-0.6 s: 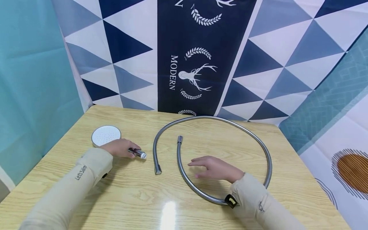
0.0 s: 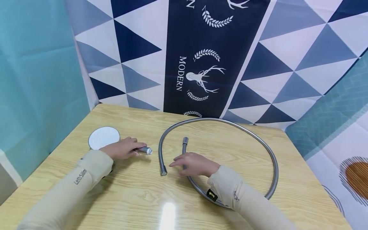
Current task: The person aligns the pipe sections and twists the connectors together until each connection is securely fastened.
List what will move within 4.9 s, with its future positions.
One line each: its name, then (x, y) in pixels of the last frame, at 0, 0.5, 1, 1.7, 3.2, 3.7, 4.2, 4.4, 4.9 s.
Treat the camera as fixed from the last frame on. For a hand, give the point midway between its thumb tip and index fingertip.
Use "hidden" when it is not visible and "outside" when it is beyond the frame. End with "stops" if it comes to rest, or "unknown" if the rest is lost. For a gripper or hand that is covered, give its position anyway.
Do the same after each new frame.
chrome shower head with round white face: (106, 139) (99, 139) (90, 143) (81, 134) (82, 123) (85, 119) (89, 119) (83, 120) (79, 121)
left hand: (149, 152) (147, 149) (146, 145) (144, 141) (151, 140) (154, 140) (157, 145) (154, 147) (152, 147)
right hand: (180, 170) (169, 169) (168, 171) (160, 172) (166, 144) (166, 146) (164, 149) (161, 151) (158, 151)

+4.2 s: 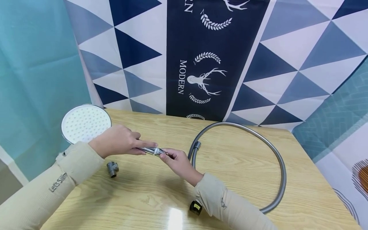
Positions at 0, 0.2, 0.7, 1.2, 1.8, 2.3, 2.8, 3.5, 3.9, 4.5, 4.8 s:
chrome shower head with round white face: (89, 126) (84, 126) (80, 127) (82, 129) (83, 130) (85, 131) (84, 130) (86, 130) stops
left hand: (157, 150) (154, 152) (152, 151) (151, 153) (152, 155) (151, 155) (152, 156) (152, 157) (154, 158) stops
right hand: (164, 153) (162, 155) (159, 155) (158, 157) (160, 159) (160, 159) (160, 159) (163, 158) (161, 163) stops

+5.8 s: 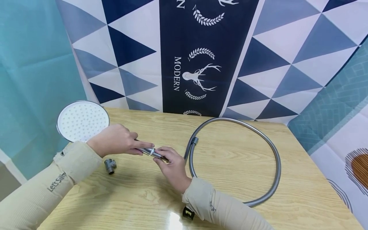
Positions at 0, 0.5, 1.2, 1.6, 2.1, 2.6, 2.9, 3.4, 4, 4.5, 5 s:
chrome shower head with round white face: (86, 123) (86, 123) (85, 124) (83, 130) (85, 129) (85, 132) (83, 132) (84, 132) stops

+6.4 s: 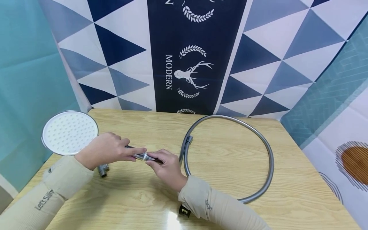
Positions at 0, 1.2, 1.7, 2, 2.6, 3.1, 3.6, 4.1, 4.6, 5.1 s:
chrome shower head with round white face: (73, 135) (76, 134) (78, 132) (78, 132) (80, 131) (81, 131) (81, 132) (83, 130) (79, 130) (85, 132)
left hand: (147, 155) (147, 154) (148, 152) (148, 152) (149, 151) (150, 151) (150, 152) (151, 152) (151, 150) (154, 152)
right hand: (152, 158) (154, 156) (155, 158) (155, 157) (156, 156) (157, 155) (157, 154) (156, 157) (156, 155) (159, 154)

